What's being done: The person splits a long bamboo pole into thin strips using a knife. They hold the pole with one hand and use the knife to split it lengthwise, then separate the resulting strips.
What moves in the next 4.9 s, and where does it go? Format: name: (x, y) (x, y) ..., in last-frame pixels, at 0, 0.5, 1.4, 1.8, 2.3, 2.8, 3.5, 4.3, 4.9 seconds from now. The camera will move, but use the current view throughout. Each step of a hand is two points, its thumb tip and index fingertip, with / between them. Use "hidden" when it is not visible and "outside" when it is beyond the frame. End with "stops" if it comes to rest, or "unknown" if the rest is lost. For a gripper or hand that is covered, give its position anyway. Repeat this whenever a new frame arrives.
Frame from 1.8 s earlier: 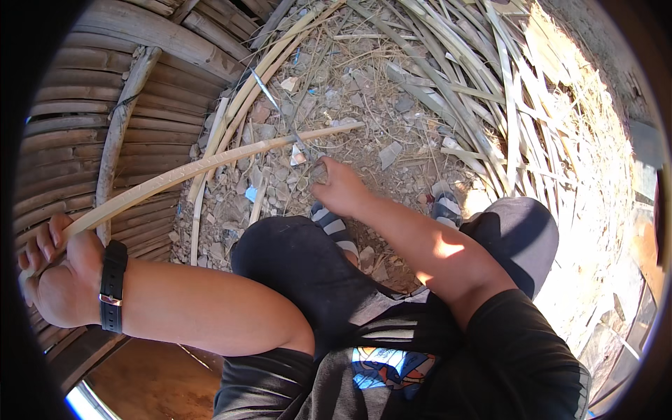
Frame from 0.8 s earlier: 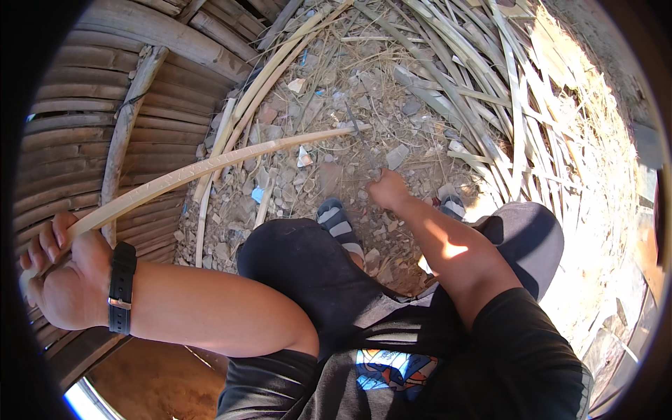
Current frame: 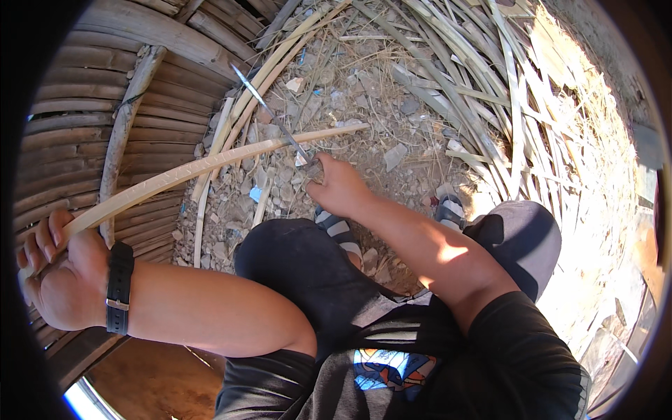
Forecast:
long knife: (279, 124) (302, 124) (341, 130) (252, 123) (213, 158) (265, 127) (219, 135) (323, 126) (266, 135)
narrow pale bamboo strip: (202, 165) (205, 162) (202, 160) (200, 160) (191, 166) (198, 162) (194, 173) (187, 164) (191, 168)
right hand: (314, 187)/(323, 167) (325, 186)/(332, 169) (351, 182)/(358, 168) (299, 191)/(299, 167) (286, 209)/(280, 180) (306, 189)/(307, 162) (308, 184)/(291, 155) (339, 179)/(345, 166) (307, 191)/(305, 161)

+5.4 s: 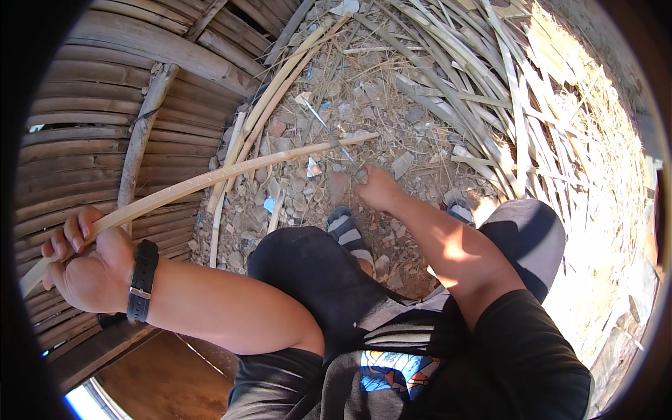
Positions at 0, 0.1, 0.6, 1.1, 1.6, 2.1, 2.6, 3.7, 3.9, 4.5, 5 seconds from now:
long knife: (333, 139) (326, 138) (379, 155) (308, 65) (364, 36) (568, 55) (466, 94) (450, 85) (447, 100) (438, 99) (437, 102)
narrow pale bamboo strip: (210, 178) (212, 178) (214, 176) (195, 203) (186, 111) hidden hidden hidden hidden hidden hidden
wide yellow bamboo slat: (278, 80) (278, 80) (278, 80) (278, 80) (278, 80) (278, 80) (278, 80) (278, 80) (278, 80) (256, 120) (237, 128)
left hand: (42, 256)/(52, 247) (37, 264)/(48, 253) (42, 266)/(53, 252) (58, 311)/(58, 302) (84, 182)/(111, 132) (164, 86)/(188, 71) (91, 79)/(95, 75) (248, 227)/(238, 226) (230, 201)/(218, 200) (233, 211)/(227, 207) (214, 223)/(204, 220)
right hand: (354, 188)/(361, 176) (345, 187)/(352, 175) (380, 191)/(386, 189) (333, 140)/(342, 119) (420, 123)/(423, 100) (569, 103)/(571, 100) (499, 145)/(501, 134) (488, 132)/(489, 127) (482, 136)/(485, 131) (474, 139)/(480, 132) (478, 145)/(484, 135)

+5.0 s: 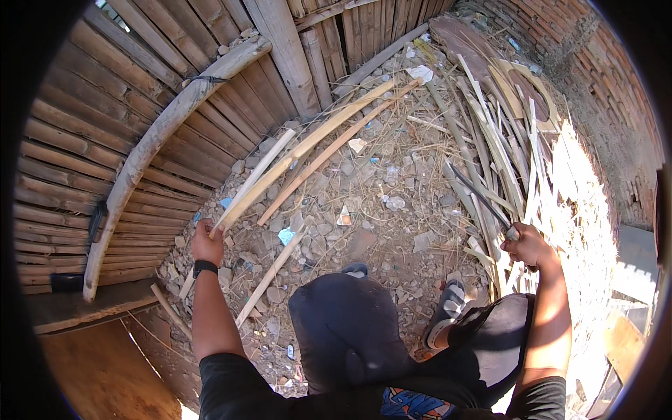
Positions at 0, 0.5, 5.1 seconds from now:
long knife: (485, 203) (483, 201) (399, 208)
wide yellow bamboo slat: (301, 148) (219, 114) (328, 205)
right hand: (506, 247)/(511, 240) (501, 247)/(505, 235) (396, 254)/(401, 245)

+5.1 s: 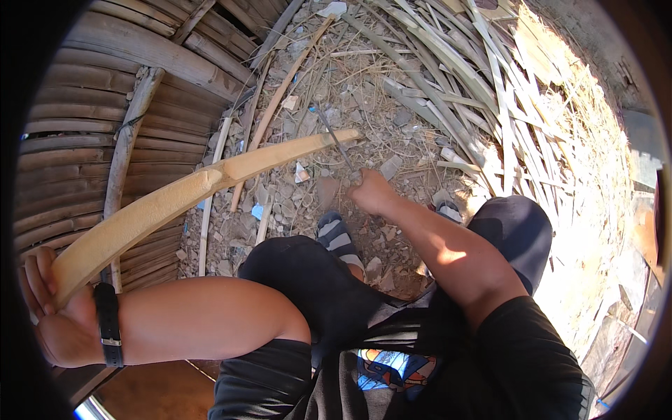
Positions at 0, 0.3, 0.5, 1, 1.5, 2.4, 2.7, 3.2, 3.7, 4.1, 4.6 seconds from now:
long knife: (338, 145) (314, 152) (345, 147) (345, 146) (337, 141) (227, 148) (258, 136) (202, 174) (198, 184) (211, 187) (208, 178)
wide yellow bamboo slat: (210, 178) (207, 178) (206, 179) (211, 177) (205, 177) (207, 186) (201, 183) (194, 185) (185, 187) stops
right hand: (350, 192)/(358, 181) (340, 199)/(348, 184) (350, 195)/(360, 188) (353, 187)/(364, 178) (345, 187)/(351, 180) (306, 204)/(292, 170) (313, 192)/(305, 163) (276, 234)/(270, 205) (276, 246)/(271, 217) (286, 228)/(281, 204) (284, 224)/(280, 198)

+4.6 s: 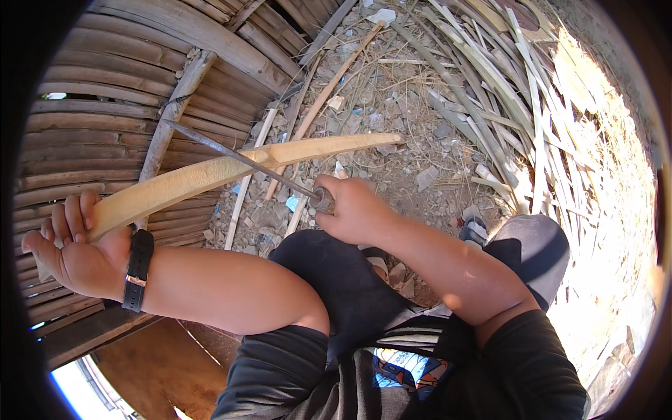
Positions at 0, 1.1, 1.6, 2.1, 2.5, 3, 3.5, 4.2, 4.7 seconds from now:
long knife: (254, 165) (266, 163) (262, 154) (319, 131) (249, 153) (329, 127) (291, 144) (363, 135) (373, 145)
wide yellow bamboo slat: (233, 166) (237, 166) (238, 165) (251, 166) (249, 173) (256, 166) (261, 164) (261, 159) (254, 160)
right hand: (322, 218)/(320, 194) (331, 216)/(330, 192) (331, 205)/(329, 180) (364, 183)/(364, 159) (335, 210)/(327, 174) (359, 189)/(361, 168) (342, 202)/(341, 181) (368, 189)/(374, 176) (377, 198)/(384, 188)

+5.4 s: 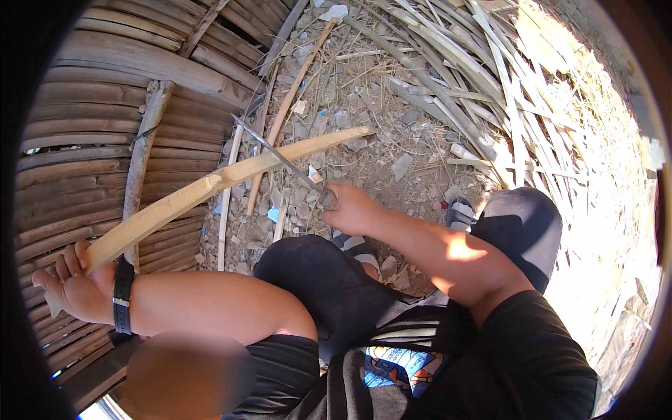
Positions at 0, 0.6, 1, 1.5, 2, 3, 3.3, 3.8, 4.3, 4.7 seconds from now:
long knife: (284, 160) (293, 153) (352, 141) (304, 147) (285, 157) (316, 126) (340, 52) (457, 72) (499, 60) (484, 60)
wide yellow bamboo slat: (212, 182) (211, 183) (219, 179) (218, 179) (218, 180) (153, 197) (65, 238) (222, 103) (406, 77) (279, 83)
right hand: (324, 215)/(325, 194) (334, 207)/(336, 184) (367, 185)/(375, 175) (336, 198)/(337, 177) (325, 204)/(326, 183) (345, 179)/(351, 163) (377, 121)/(388, 98) (473, 125)/(476, 116) (497, 104)/(497, 105) (490, 112)/(494, 112)

